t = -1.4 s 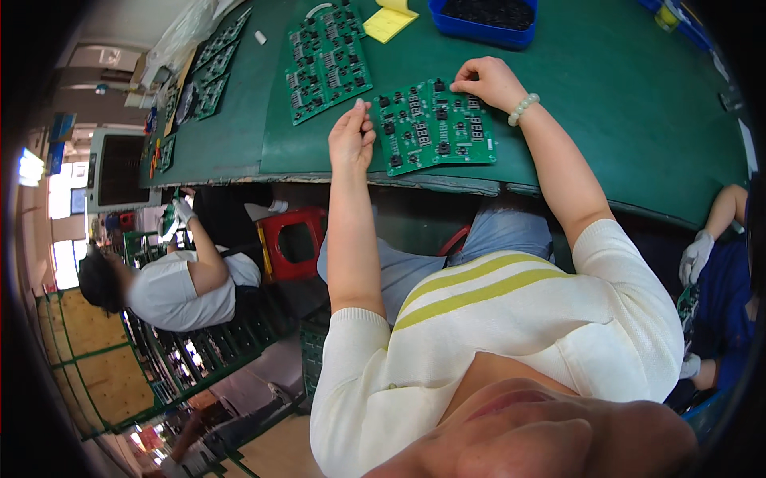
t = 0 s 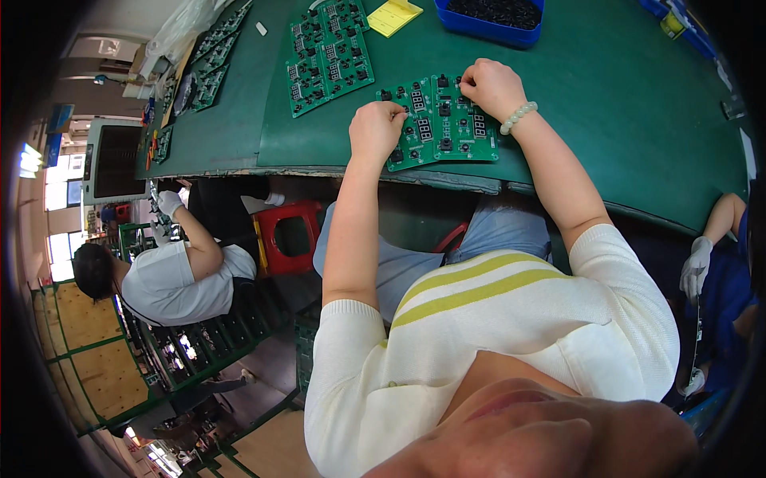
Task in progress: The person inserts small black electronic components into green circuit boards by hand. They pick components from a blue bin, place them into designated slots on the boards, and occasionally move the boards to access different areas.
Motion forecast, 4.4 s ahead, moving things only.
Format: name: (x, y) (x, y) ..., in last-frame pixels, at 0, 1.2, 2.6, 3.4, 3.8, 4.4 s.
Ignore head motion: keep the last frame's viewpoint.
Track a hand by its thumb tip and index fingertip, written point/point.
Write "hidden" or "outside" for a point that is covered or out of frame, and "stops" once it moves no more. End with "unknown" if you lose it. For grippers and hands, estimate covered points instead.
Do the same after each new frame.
left hand: (405, 115)/(397, 110) (356, 84)/(375, 91) (412, 109)/(404, 109) (405, 117)/(403, 110) (407, 116)/(407, 112) (358, 110)/(363, 106)
right hand: (467, 85)/(470, 86) (493, 39)/(480, 44) (476, 81)/(472, 79) (498, 52)/(498, 32) (495, 35)/(484, 37) (497, 40)/(488, 36)

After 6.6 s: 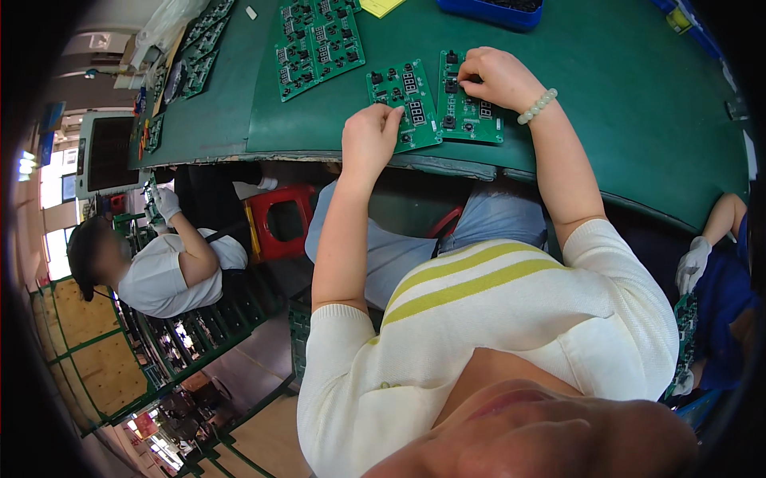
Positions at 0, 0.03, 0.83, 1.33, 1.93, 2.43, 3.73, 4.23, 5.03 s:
green circuit board with digit displays: (403, 106) (404, 106) (404, 106) (405, 105) (405, 105) (405, 105) (395, 86) stops
left hand: (402, 112)/(393, 121) (402, 112)/(394, 121) (395, 124)/(389, 120) (405, 81)/(413, 74) (393, 84)/(400, 78) (383, 119)/(395, 117) (380, 120)/(375, 120) (381, 122)/(376, 120) (384, 132)/(377, 128)
right hand: (468, 86)/(467, 79) (469, 86)/(468, 80) (480, 52)/(477, 45) (436, 85)/(430, 73) (500, 61)/(499, 57) (500, 71)/(501, 68) stops

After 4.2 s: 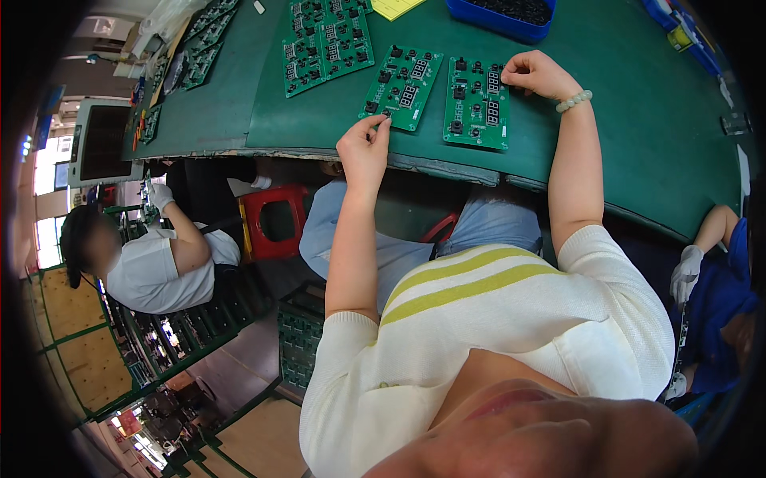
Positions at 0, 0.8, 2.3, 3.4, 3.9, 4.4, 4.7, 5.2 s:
left hand: (387, 123)/(382, 121) (388, 133)/(382, 129) (440, 99)/(451, 93) (469, 117)/(461, 112) (477, 116)/(468, 114) (474, 117)/(467, 114) (439, 98)/(445, 93) (444, 85)/(457, 81)
right hand: (503, 79)/(506, 81) (505, 82)/(505, 79) (457, 109)/(449, 101) (484, 91)/(481, 86) (486, 93)/(484, 86) (487, 92)/(486, 86) (479, 74)/(478, 70) (457, 103)/(451, 97)

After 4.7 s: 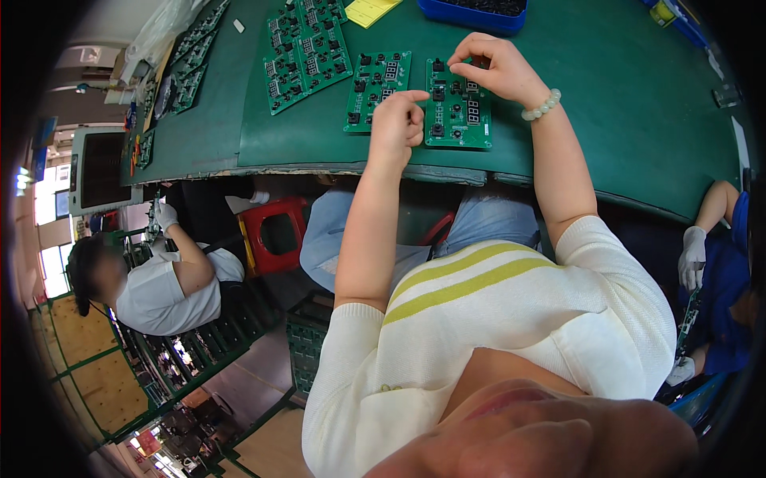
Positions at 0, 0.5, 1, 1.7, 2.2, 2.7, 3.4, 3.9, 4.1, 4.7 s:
left hand: (418, 102)/(425, 97) (421, 89)/(435, 83) (363, 95)/(377, 95) (364, 97)/(361, 102) (374, 99)/(367, 107) (390, 100)/(408, 107) (368, 103)/(373, 103) (365, 101)/(359, 101) (374, 105)/(370, 102) (374, 103)/(372, 97)
right hand: (457, 74)/(456, 69) (436, 106)/(429, 101) (459, 113)/(458, 107) (467, 115)/(473, 109) (465, 117)/(470, 112) (431, 97)/(427, 88) (490, 97)/(489, 89) stops

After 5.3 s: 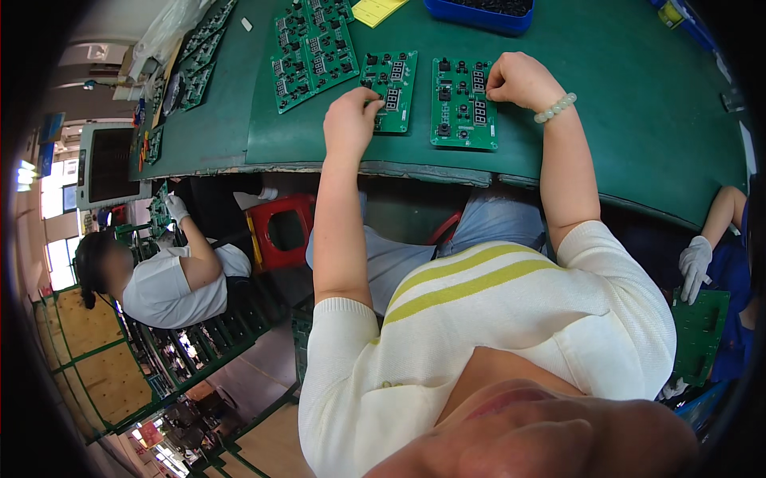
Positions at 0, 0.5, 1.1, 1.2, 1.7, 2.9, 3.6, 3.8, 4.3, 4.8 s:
green circuit board with digit displays: (387, 91) (387, 91) (387, 91) (387, 91) (387, 91) (385, 90) (385, 93) (381, 107) (375, 112) (375, 112)
left hand: (374, 99)/(373, 98) (438, 84)/(444, 77) (369, 98)/(371, 94) (363, 99)/(371, 96) (370, 96)/(374, 89) (409, 83)/(402, 81) (409, 83)/(406, 81) (404, 102)/(400, 98) (421, 105)/(428, 94) (414, 104)/(432, 105)
right hand: (495, 93)/(498, 89) (445, 108)/(436, 97) (498, 82)/(494, 77) (495, 81)/(492, 76) (491, 83)/(493, 77) (493, 85)/(495, 81) (489, 71)/(487, 63) (475, 69)/(473, 58) (438, 114)/(433, 105) (430, 114)/(433, 112)

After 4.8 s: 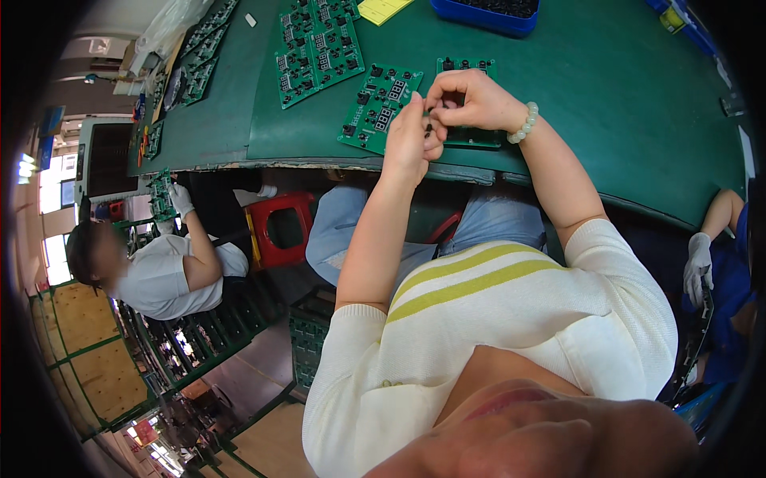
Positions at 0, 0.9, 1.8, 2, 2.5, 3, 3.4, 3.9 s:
left hand: (420, 101)/(438, 103) (368, 80)/(369, 79) (394, 74)/(387, 78) (393, 74)/(386, 77) (387, 82)/(388, 80) (394, 89)/(392, 90) (375, 76)/(378, 61) (385, 69)/(388, 64)
right hand: (437, 112)/(439, 110) (422, 72)/(418, 68) (422, 72)/(417, 68) (421, 73)/(416, 68) (430, 70)/(418, 73) (431, 70)/(421, 74) (419, 61)/(411, 57) (411, 76)/(398, 73)

